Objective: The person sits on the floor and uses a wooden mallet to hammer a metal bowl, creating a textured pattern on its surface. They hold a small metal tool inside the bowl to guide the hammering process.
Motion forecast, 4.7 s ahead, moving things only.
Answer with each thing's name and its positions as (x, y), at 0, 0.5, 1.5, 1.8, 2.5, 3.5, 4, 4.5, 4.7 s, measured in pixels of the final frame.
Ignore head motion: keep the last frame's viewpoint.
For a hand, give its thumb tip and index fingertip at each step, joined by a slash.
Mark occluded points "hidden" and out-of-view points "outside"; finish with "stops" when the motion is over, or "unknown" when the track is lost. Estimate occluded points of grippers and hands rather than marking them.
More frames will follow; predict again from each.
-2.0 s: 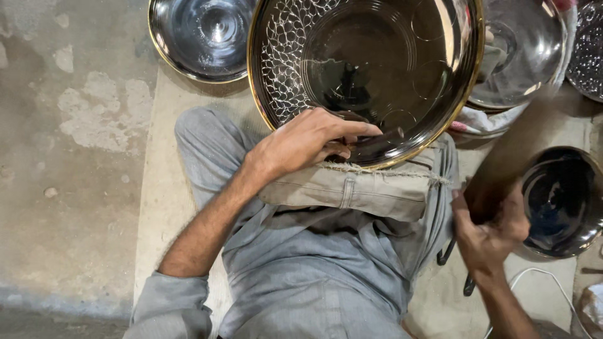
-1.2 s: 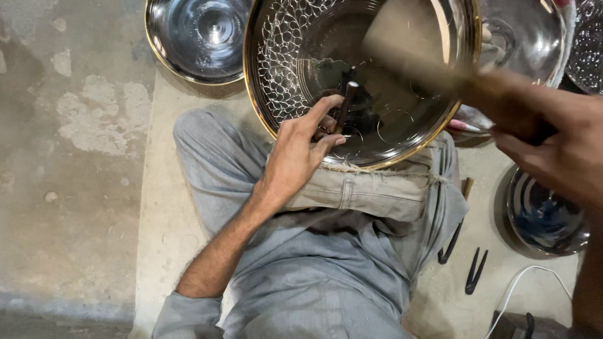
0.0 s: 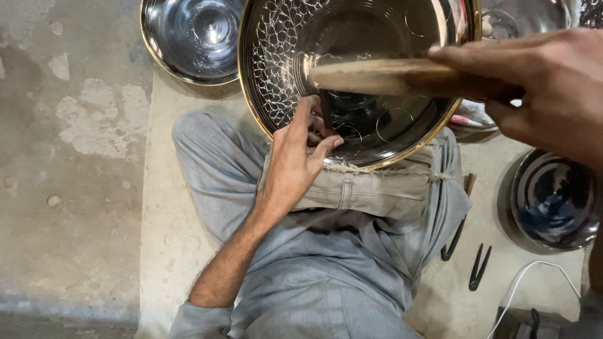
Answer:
flat wooden mallet: (419, 79) (431, 77) (428, 78) (426, 78) (519, 111) (460, 120) (455, 127) (454, 88) (442, 85)
small dark metal chisel: (326, 113) (340, 111) (333, 111) (335, 111) (312, 87) (390, 117) (380, 116) (362, 100) (347, 98)
left hand: (341, 138)/(324, 99) (345, 139)/(337, 96) (343, 138)/(329, 96) (346, 141)/(328, 99) (324, 111)/(308, 68) (366, 137)/(397, 103) (364, 140)/(394, 102) (353, 124)/(360, 84) (348, 121)/(344, 80)
right hand: (481, 92)/(449, 52) (490, 105)/(455, 58) (484, 94)/(447, 52) (487, 95)/(448, 47) (418, 165)/(433, 146) (464, 165)/(492, 129) (483, 161)/(501, 113) (499, 125)/(498, 72) (496, 122)/(483, 58)

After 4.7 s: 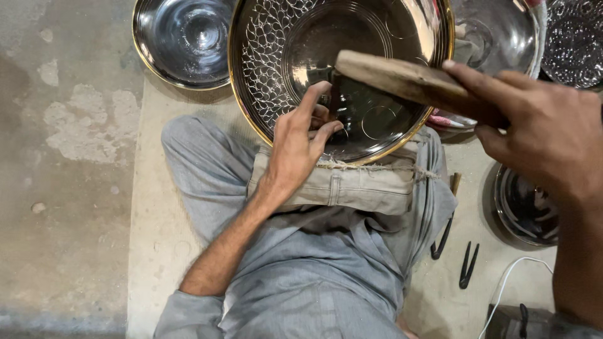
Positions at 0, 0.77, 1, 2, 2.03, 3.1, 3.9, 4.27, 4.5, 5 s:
flat wooden mallet: (424, 87) (450, 83) (479, 127) (455, 133) (462, 141) (508, 112) (438, 85) (412, 63) (424, 37) (361, 29)
small dark metal chisel: (334, 100) (357, 101) (371, 113) (381, 127) (380, 128) (369, 112) (362, 105) (346, 95) (332, 93) (313, 99)
left hand: (336, 122)/(331, 83) (347, 128)/(355, 89) (351, 137)/(375, 100) (352, 139)/(387, 114) (351, 139)/(387, 115) (344, 132)/(372, 98) (343, 127)/(360, 92) (336, 120)/(343, 79) (335, 118)/(326, 77) (328, 118)/(308, 84)
right hand: (476, 120)/(460, 60) (468, 142)/(466, 87) (458, 167)/(470, 120) (427, 175)/(447, 173) (426, 175)/(446, 173) (426, 169)/(442, 156) (457, 146)/(474, 95) (474, 119)/(469, 58) (460, 88)/(444, 40) (426, 73)/(395, 12)

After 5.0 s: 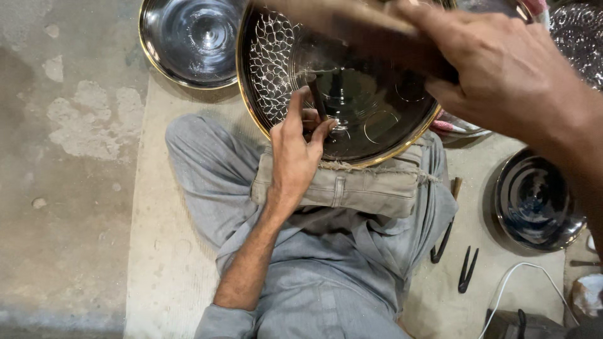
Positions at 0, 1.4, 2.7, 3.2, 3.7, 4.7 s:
flat wooden mallet: (367, 33) (344, 58) (422, 49) (413, 86) (419, 98) (445, 109)
small dark metal chisel: (318, 101) (316, 105) (350, 99) (355, 104) (368, 114) (359, 108)
left hand: (332, 120)/(312, 86) (335, 119)/(312, 101) (348, 129)/(349, 90) (348, 129)/(356, 88) (351, 135)/(370, 100) (344, 136)/(361, 94)
right hand: (431, 78)/(401, 17) (423, 55)/(378, 21) (462, 98)/(461, 38) (475, 124)/(468, 75) (463, 143)/(472, 103) (449, 163)/(473, 116)

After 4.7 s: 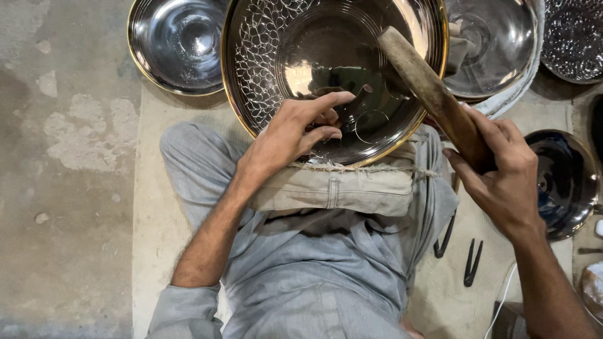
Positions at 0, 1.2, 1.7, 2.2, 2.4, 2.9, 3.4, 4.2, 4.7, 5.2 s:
flat wooden mallet: (440, 102) (438, 77) (399, 57) (375, 52) (369, 59) (389, 67) (388, 38) (400, 25) (425, 60) (484, 97)
small dark metal chisel: (352, 106) (352, 109) (324, 104) (305, 108) (302, 110) (309, 108) (309, 108) (313, 105) (339, 107) (359, 120)
left hand: (339, 135)/(353, 92) (337, 135)/(348, 95) (323, 128)/(318, 92) (318, 131)/(301, 97) (323, 132)/(295, 98) (323, 130)/(304, 96) (325, 128)/(306, 95) (328, 128)/(310, 95) (332, 132)/(338, 91) (341, 143)/(358, 109)
right hand: (447, 156)/(469, 107) (455, 135)/(472, 77) (457, 89)/(437, 38) (432, 60)/(396, 18) (425, 72)/(396, 16) (452, 82)/(418, 33) (452, 67)/(433, 14) (450, 68)/(432, 4) (453, 115)/(458, 54) (450, 158)/(469, 123)

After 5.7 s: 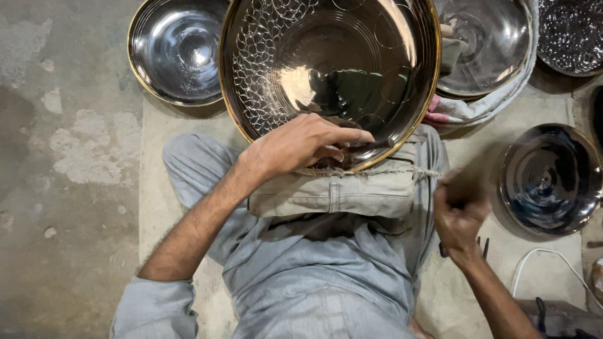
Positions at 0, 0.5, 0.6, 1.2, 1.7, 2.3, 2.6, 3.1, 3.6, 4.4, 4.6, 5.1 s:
flat wooden mallet: (479, 174) (463, 136) (462, 124) (474, 60) (457, 132) (425, 182) (455, 204) (492, 183) (490, 128) (465, 73) (439, 79) (418, 81)
small dark metal chisel: (363, 146) (345, 106) (339, 104) (366, 111) (386, 146) (382, 156) (384, 162) (385, 149) (373, 122) (350, 109) (344, 105) (341, 106)
left hand: (340, 156)/(373, 135) (332, 131)/(347, 94) (327, 127)/(338, 89) (350, 139)/(368, 98) (356, 152)/(396, 136) (355, 149)/(398, 147) (352, 148)/(393, 149) (354, 150)/(387, 136) (348, 141)/(372, 108) (341, 134)/(346, 98) (339, 132)/(341, 95) (339, 133)/(334, 96)
right hand: (444, 186)/(457, 161) (434, 170)/(451, 150) (426, 159)/(442, 141) (433, 102)/(456, 85) (423, 187)/(456, 159) (432, 193)/(448, 186) (434, 196)/(448, 191) (439, 194)/(452, 184) (456, 170)/(471, 142) (474, 130)/(484, 75) (480, 120)/(481, 63) (476, 108)/(460, 57)

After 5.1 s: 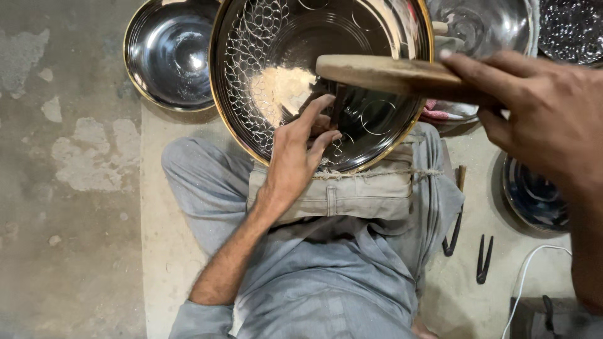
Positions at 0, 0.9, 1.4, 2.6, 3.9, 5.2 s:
flat wooden mallet: (415, 79) (396, 32) (443, 86) (436, 174) (470, 205) (434, 61)
small dark metal chisel: (337, 107) (312, 115) (363, 117) (377, 155) (386, 161) (328, 104)
left hand: (336, 135)/(331, 97) (332, 134)/(309, 107) (350, 144)/(361, 106) (342, 148)/(383, 141) (360, 154)/(391, 146) (342, 126)/(323, 91)
right hand: (475, 105)/(457, 54) (464, 82)/(436, 37) (469, 133)/(480, 95) (442, 197)/(456, 181) (445, 200)/(458, 188) (493, 105)/(487, 47)

